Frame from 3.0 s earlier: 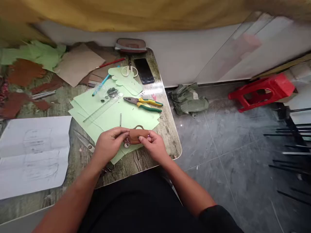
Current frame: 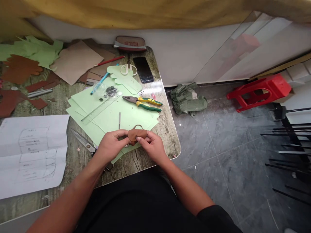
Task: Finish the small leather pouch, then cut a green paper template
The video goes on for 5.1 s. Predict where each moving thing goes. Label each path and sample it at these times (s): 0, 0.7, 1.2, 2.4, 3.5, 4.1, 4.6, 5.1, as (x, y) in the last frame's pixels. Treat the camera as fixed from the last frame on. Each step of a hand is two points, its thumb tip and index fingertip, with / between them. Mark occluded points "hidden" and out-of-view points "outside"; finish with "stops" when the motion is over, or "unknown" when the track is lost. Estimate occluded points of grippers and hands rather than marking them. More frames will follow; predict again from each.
small brown leather pouch: (137, 135) (137, 134) (138, 134) (137, 133) (132, 136) (133, 135) (131, 134) (134, 131)
left hand: (134, 137)/(135, 137) (137, 140)/(136, 136) (137, 137)/(136, 135) (136, 137)/(135, 133) (129, 135)/(129, 136) (130, 135)/(129, 136) (127, 134)/(127, 134) (129, 134)/(124, 118)
right hand: (137, 138)/(138, 140) (137, 137)/(137, 138) (137, 138)/(138, 138) (137, 137)/(136, 136) (136, 137)/(132, 138) (137, 136)/(139, 139) (139, 135)/(139, 136) (142, 131)/(144, 134)

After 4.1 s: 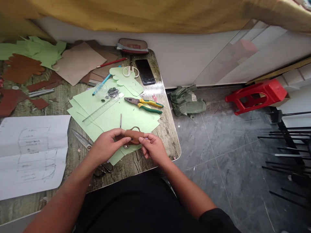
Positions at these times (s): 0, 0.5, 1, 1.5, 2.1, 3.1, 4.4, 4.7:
small brown leather pouch: (134, 137) (132, 136) (135, 133) (132, 135) (134, 141) (132, 148) (134, 143) (132, 130)
left hand: (132, 137)/(131, 138) (129, 136)/(128, 136) (131, 136)/(125, 120) (133, 139)/(133, 124) (127, 130)/(136, 130) (133, 135)/(140, 137) (132, 135)/(140, 132) (129, 128)/(131, 120)
right hand: (139, 137)/(140, 140) (141, 137)/(141, 137) (143, 133)/(145, 135) (144, 131)/(143, 130) (141, 134)/(146, 141) (138, 137)/(142, 144) (142, 134)/(145, 141) (149, 131)/(145, 137)

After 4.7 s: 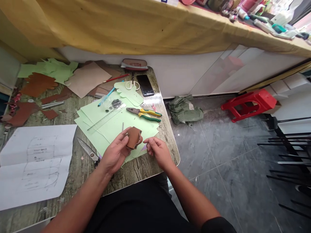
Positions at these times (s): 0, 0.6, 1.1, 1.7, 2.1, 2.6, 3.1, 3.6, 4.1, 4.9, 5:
small brown leather pouch: (133, 137) (139, 142) (138, 140) (131, 132) (132, 136) (131, 136) (132, 136) (132, 132) (132, 133) (131, 132) (129, 128)
left hand: (131, 135)/(132, 128) (129, 133)/(138, 132) (128, 134)/(139, 128) (121, 128)/(132, 122) (123, 129)/(136, 126) (126, 130)/(138, 127) (126, 129)/(138, 128) (124, 127)/(134, 122) (124, 125)/(133, 125) (126, 133)/(128, 131) (124, 130)/(125, 127)
right hand: (149, 137)/(145, 144) (147, 134)/(148, 142) (141, 126)/(148, 136) (146, 126)/(145, 130) (144, 130)/(144, 130) (144, 133)/(143, 133) (143, 132)/(143, 133) (144, 132)/(144, 130) (140, 132)/(142, 133) (139, 127)/(140, 130) (141, 127)/(141, 127)

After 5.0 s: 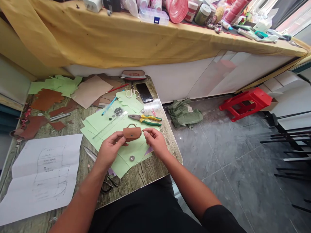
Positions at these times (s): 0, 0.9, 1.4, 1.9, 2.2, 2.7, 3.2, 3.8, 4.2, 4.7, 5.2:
small brown leather pouch: (132, 133) (134, 135) (134, 136) (134, 137) (134, 139) (134, 141) (133, 141) (135, 140) (135, 140) stops
left hand: (128, 136)/(128, 133) (131, 136)/(133, 134) (130, 137)/(135, 135) (134, 140)/(137, 134) (136, 144)/(138, 139) (132, 148)/(137, 142) (134, 143)/(139, 141) (138, 146)/(140, 138) (136, 144)/(137, 139) (137, 142)/(137, 140) (137, 145)/(136, 147)
right hand: (143, 132)/(143, 132) (138, 136)/(142, 137) (139, 138)/(143, 140) (139, 138)/(143, 140) (138, 140)/(143, 141) (138, 144)/(142, 145) (137, 143)/(142, 144) (139, 140)/(143, 142) (139, 140)/(144, 143) (140, 140)/(141, 137) (137, 143)/(136, 143)

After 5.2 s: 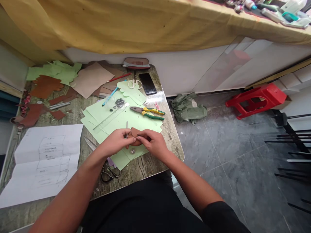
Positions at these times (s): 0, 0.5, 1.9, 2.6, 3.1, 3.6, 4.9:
left hand: (138, 139)/(136, 141) (134, 142)/(134, 145) (139, 136)/(140, 129) (143, 137)/(143, 132) (139, 131)/(142, 130) (139, 131)/(140, 130) (141, 135)/(138, 135)
right hand: (137, 137)/(137, 137) (136, 140)/(136, 141) (146, 132)/(145, 133) (146, 134)/(150, 140) (145, 137)/(148, 140) (145, 137)/(148, 142) (147, 134)/(148, 140)

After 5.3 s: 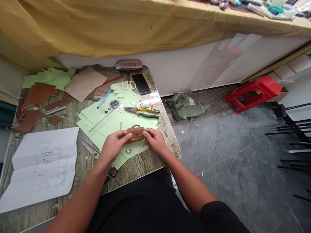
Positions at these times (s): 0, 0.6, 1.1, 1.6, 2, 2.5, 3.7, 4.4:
small brown leather pouch: (136, 133) (134, 137) (117, 145) (86, 148) (78, 143) (75, 140) (119, 128) (110, 134)
large metal scissors with dark handles: (95, 154) (95, 154) (95, 154) (95, 154) (103, 160) (103, 171) (129, 124) (126, 126)
left hand: (134, 133)/(133, 134) (134, 138)/(131, 139) (116, 149)/(118, 147) (79, 150)/(85, 145) (69, 150)/(77, 145) (70, 147)/(77, 143) (103, 139)/(112, 138) (102, 126)/(110, 129)
right hand: (142, 131)/(140, 135) (139, 134)/(142, 139) (122, 139)/(126, 143) (101, 161)/(104, 141) (101, 178)/(99, 166) (107, 184)/(102, 178) (123, 128)/(127, 129) (121, 139)/(121, 130)

